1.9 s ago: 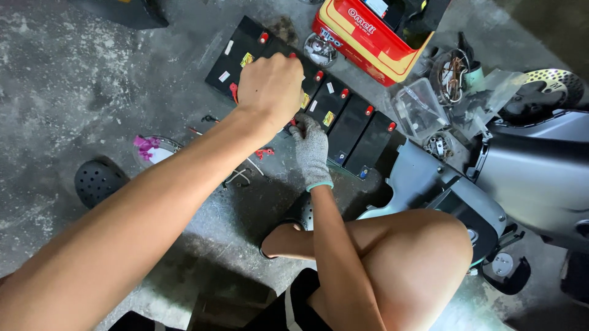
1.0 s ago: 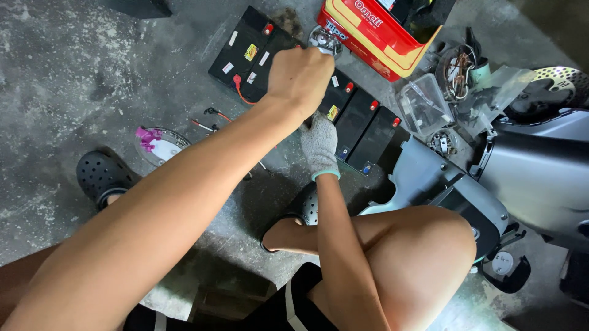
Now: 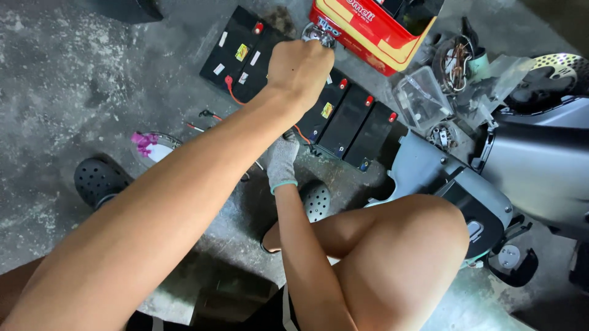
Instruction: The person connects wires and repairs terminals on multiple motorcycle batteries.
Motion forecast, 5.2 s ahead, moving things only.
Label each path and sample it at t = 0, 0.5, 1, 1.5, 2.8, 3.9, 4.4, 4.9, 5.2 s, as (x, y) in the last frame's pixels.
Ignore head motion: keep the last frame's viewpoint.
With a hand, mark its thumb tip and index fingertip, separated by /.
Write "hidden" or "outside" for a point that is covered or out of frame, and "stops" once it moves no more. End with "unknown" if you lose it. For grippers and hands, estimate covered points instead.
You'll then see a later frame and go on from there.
left hand: (312, 69)/(316, 68) (306, 74)/(311, 70) (310, 74)/(316, 72) (296, 69)/(298, 63) (310, 77)/(312, 78) (303, 92)/(305, 83) (303, 95)/(304, 85) (295, 103)/(309, 92) (292, 100)/(291, 80)
right hand: (275, 124)/(273, 119) (273, 125)/(273, 117) (267, 127)/(264, 123) (264, 123)/(270, 113) (274, 124)/(275, 116) (278, 122)/(272, 117) (276, 127)/(266, 120) (300, 134)/(293, 139) (300, 135)/(295, 138)

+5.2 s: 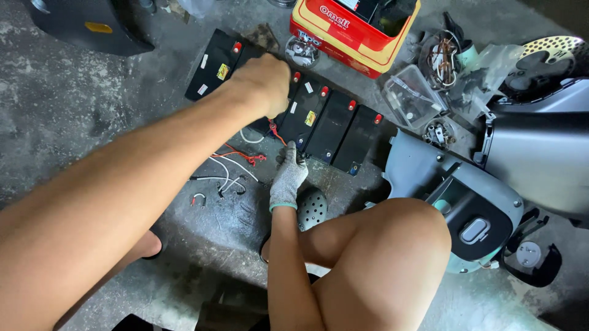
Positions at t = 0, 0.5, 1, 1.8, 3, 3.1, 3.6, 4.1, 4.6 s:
left hand: (268, 112)/(266, 94) (263, 104)/(269, 93) (261, 107)/(268, 102) (269, 111)/(269, 110) (263, 115)/(259, 114) (269, 128)/(266, 111) (263, 117)/(244, 96) (277, 102)/(274, 96) (264, 112)/(267, 110)
right hand: (293, 144)/(288, 148) (290, 144)/(285, 152) (290, 142)/(287, 147) (286, 145)/(281, 151) (287, 148)/(282, 151) (282, 150)/(279, 153) (297, 149)/(287, 155) (305, 150)/(291, 158) (296, 150)/(282, 158)

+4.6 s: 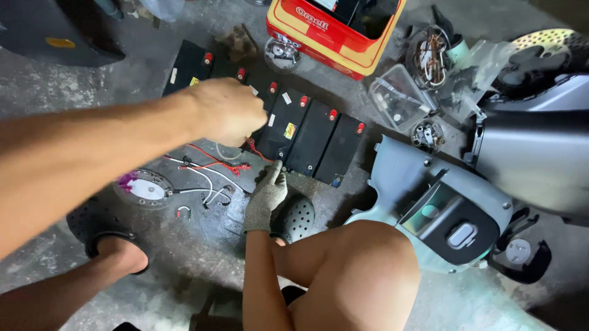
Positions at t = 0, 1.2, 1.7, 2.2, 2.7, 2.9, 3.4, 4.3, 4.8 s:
left hand: (235, 133)/(238, 130) (200, 259)/(200, 251) (175, 202)/(176, 197) (189, 184)/(189, 180) (196, 185)/(196, 179) (197, 183)/(198, 180) (196, 183)/(194, 183) (201, 189)/(204, 185) (293, 169)/(294, 165)
right hand: (279, 163)/(266, 171) (256, 189)/(257, 188) (248, 210)/(257, 208) (253, 223)/(262, 220) (261, 225)/(270, 221) (262, 224)/(270, 221) (263, 222)/(271, 221) (318, 158)/(316, 166) (307, 169)/(305, 167)

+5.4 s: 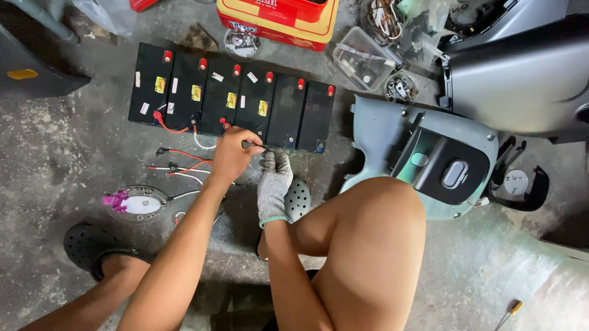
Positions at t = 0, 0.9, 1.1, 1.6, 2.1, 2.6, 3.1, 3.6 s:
yellow and black screwdriver: hidden (187, 251) (188, 246) (184, 257) (148, 165) (212, 128) (223, 129) (241, 120)
small terminal screw: (265, 147) hidden hidden (257, 128) (256, 131) hidden hidden hidden
left hand: (260, 150)/(258, 142) (188, 264)/(171, 254) (190, 261)/(174, 250) (184, 268)/(177, 261) (170, 157)/(149, 147) (234, 128)/(212, 115) (242, 130)/(218, 119) (257, 125)/(229, 107)
right hand: (268, 153)/(267, 151) (263, 145)/(268, 143) (261, 143)/(268, 140) (262, 133)/(260, 124) (261, 134)/(258, 125) (262, 134)/(258, 122) (259, 133)/(261, 123) (263, 129)/(269, 128)

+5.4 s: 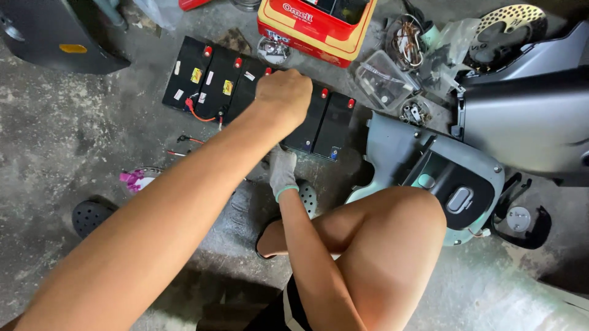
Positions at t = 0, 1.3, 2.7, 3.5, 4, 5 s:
white jumper wire with ring terminals: (214, 167) (214, 167) (214, 167) (214, 167) (220, 163) (219, 199)
left hand: (292, 102)/(296, 97) (279, 109)/(282, 97) (207, 241)/(201, 232) (209, 240)/(201, 230) (207, 237)/(201, 228) (209, 232)/(206, 226)
right hand: (273, 138)/(272, 142) (270, 142)/(265, 145) (239, 180)/(244, 174) (226, 200)/(231, 196) (228, 173)/(240, 171) (235, 218)/(223, 207)

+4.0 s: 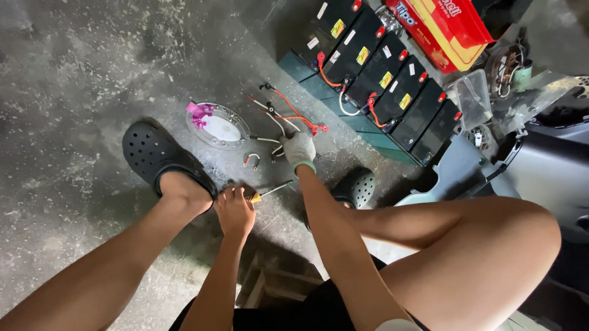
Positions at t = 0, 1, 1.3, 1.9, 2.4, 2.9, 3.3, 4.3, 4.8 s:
yellow and black screwdriver: (256, 198) (255, 197) (251, 192) (220, 190) stops
white jumper wire with ring terminals: (281, 127) (284, 170) (299, 173) (365, 193) (393, 204) (391, 202) (387, 200) (396, 205) (401, 217)
left hand: (246, 201)/(241, 190) (249, 195)/(245, 188) (250, 193)/(247, 186) (278, 186)/(279, 179) (323, 171)/(329, 168) (353, 155)/(358, 149) (348, 152)/(354, 149) (362, 167)/(367, 162) (348, 161)/(358, 157)
right hand: (280, 138)/(291, 140) (283, 189)/(276, 176) (290, 172)/(288, 174) (339, 170)/(340, 167) (357, 174)/(356, 170) (354, 173)/(349, 167) (379, 179)/(381, 167) (383, 177)/(385, 166) (394, 181)/(385, 174)

